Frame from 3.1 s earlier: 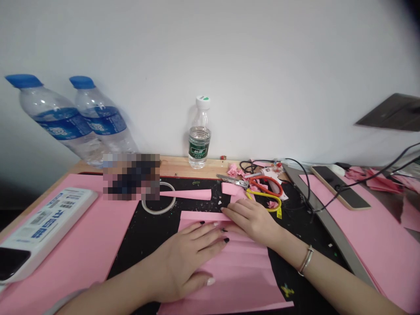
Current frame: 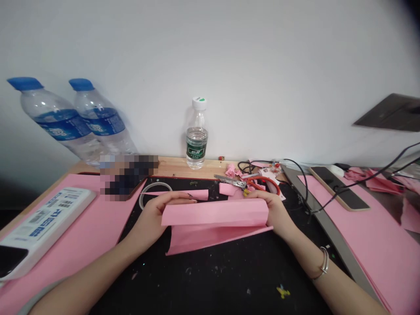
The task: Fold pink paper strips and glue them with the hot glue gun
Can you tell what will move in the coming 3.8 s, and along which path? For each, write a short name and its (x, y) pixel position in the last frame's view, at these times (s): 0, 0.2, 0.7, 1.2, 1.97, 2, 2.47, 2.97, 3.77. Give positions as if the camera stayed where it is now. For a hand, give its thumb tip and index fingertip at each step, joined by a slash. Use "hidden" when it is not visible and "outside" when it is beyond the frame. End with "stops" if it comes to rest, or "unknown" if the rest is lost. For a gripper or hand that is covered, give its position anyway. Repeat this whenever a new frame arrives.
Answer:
creased pink paper sheet: (217, 220) (218, 221) (213, 216) (211, 211) (222, 221) (222, 223) (224, 232) (198, 218) (222, 224)
left hand: (182, 210)/(191, 199) (186, 217)/(198, 209) (182, 210)/(190, 198) (179, 206)/(184, 193) (185, 222)/(196, 201) (184, 221)/(194, 198) (197, 242)/(212, 232) (163, 199)/(175, 196) (196, 240)/(210, 212)
right hand: (246, 206)/(244, 203) (246, 203)/(246, 201) (245, 227)/(241, 192) (250, 212)/(258, 197) (265, 194)/(254, 204) (264, 194)/(255, 206) (247, 209)/(243, 201) (236, 222)/(236, 188) (262, 212)/(237, 199)

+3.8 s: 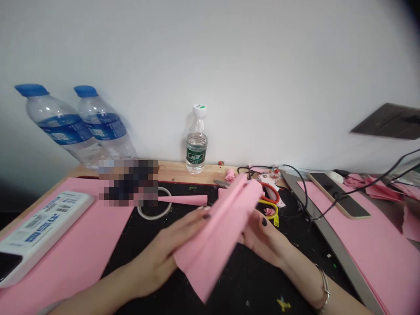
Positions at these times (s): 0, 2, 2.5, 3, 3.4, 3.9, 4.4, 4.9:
creased pink paper sheet: (220, 232) (282, 180) stops
pink paper sheet: hidden (41, 309) (73, 259) (65, 273) outside hidden (237, 246) (242, 237)
white power strip: (39, 233) hidden (30, 237) (34, 235) (34, 234) (54, 228) stops
right hand: (261, 220)/(236, 205) (161, 270)/(156, 246) outside outside (68, 271)/(75, 285) (229, 223)/(215, 227) (281, 211)/(275, 204) (287, 202)/(283, 205)

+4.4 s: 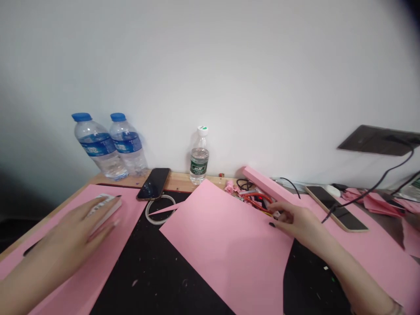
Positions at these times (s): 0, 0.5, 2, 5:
pink paper sheet: (233, 249) (236, 239) (225, 249) (258, 227)
right hand: (274, 219)/(269, 213) (278, 210)/(276, 213) (204, 230)/(221, 225) (289, 185)/(286, 174)

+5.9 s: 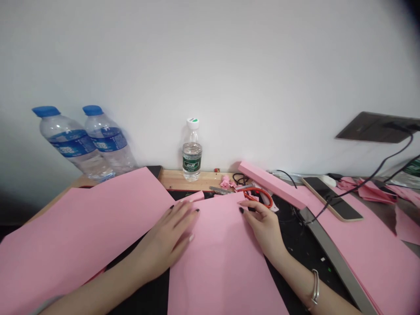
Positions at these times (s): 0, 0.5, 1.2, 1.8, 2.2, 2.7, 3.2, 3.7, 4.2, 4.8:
pink paper sheet: (222, 258) (215, 258) (210, 267) (208, 266) (205, 266) (209, 261) (210, 260) (211, 266) stops
left hand: (189, 233)/(198, 212) (188, 201)/(194, 201) (191, 199)/(198, 200) outside outside/(245, 310) (191, 216)/(201, 214) (192, 220)/(201, 217) (188, 227)/(199, 222) (185, 228)/(199, 223) (183, 236)/(197, 223)
right hand: (244, 209)/(241, 204) (242, 208)/(244, 194) (230, 202)/(223, 209) (225, 211)/(224, 217) unknown

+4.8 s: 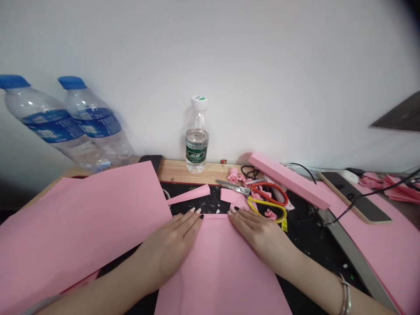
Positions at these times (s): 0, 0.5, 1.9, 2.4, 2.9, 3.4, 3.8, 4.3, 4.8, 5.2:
pink paper sheet: (220, 270) (219, 271) (227, 271) (229, 272) (229, 273) (228, 276) (229, 278) (228, 277) (228, 278) (225, 279)
left hand: (186, 235)/(202, 221) (211, 256)/(209, 222) (225, 247)/(225, 218) (224, 243)/(224, 221) (225, 243)/(224, 222) (224, 242)/(224, 219) (224, 242)/(222, 222) (223, 242)/(221, 223) (223, 242)/(221, 223) (220, 243)/(219, 227)
right hand: (241, 225)/(229, 215) (224, 230)/(213, 215) (235, 229)/(227, 212) (238, 220)/(229, 214) (239, 221)/(229, 214) (235, 220)/(226, 213) (235, 221)/(226, 214) (235, 222)/(226, 215) (234, 226)/(223, 217) (229, 237)/(218, 217)

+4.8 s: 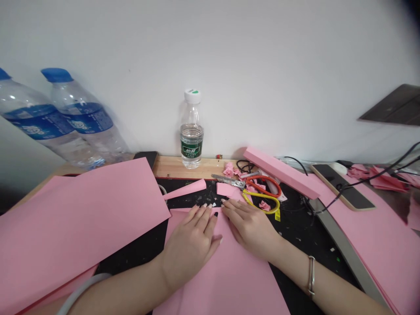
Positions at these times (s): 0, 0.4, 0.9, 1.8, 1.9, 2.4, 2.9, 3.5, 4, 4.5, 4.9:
pink paper sheet: (224, 265) (222, 266) (222, 264) (220, 263) (220, 263) (216, 263) (213, 264) (211, 258) (210, 259) (214, 259) (214, 259)
left hand: (219, 233)/(218, 215) (217, 234)/(216, 219) (216, 236)/(213, 224) (207, 242)/(208, 210) (205, 243)/(205, 210) (189, 234)/(184, 209) (183, 212)/(190, 214) (183, 206)/(189, 202) (185, 208)/(190, 212) (180, 215)/(191, 214) (170, 217)/(187, 214)
right hand: (230, 218)/(219, 209) (225, 228)/(215, 210) (236, 224)/(237, 206) (238, 223)/(241, 207) (238, 223)/(241, 207) (245, 211)/(241, 213) (235, 209)/(238, 212) (237, 207)/(239, 212) (232, 210)/(229, 212) (238, 212)/(228, 209) (242, 217)/(229, 211)

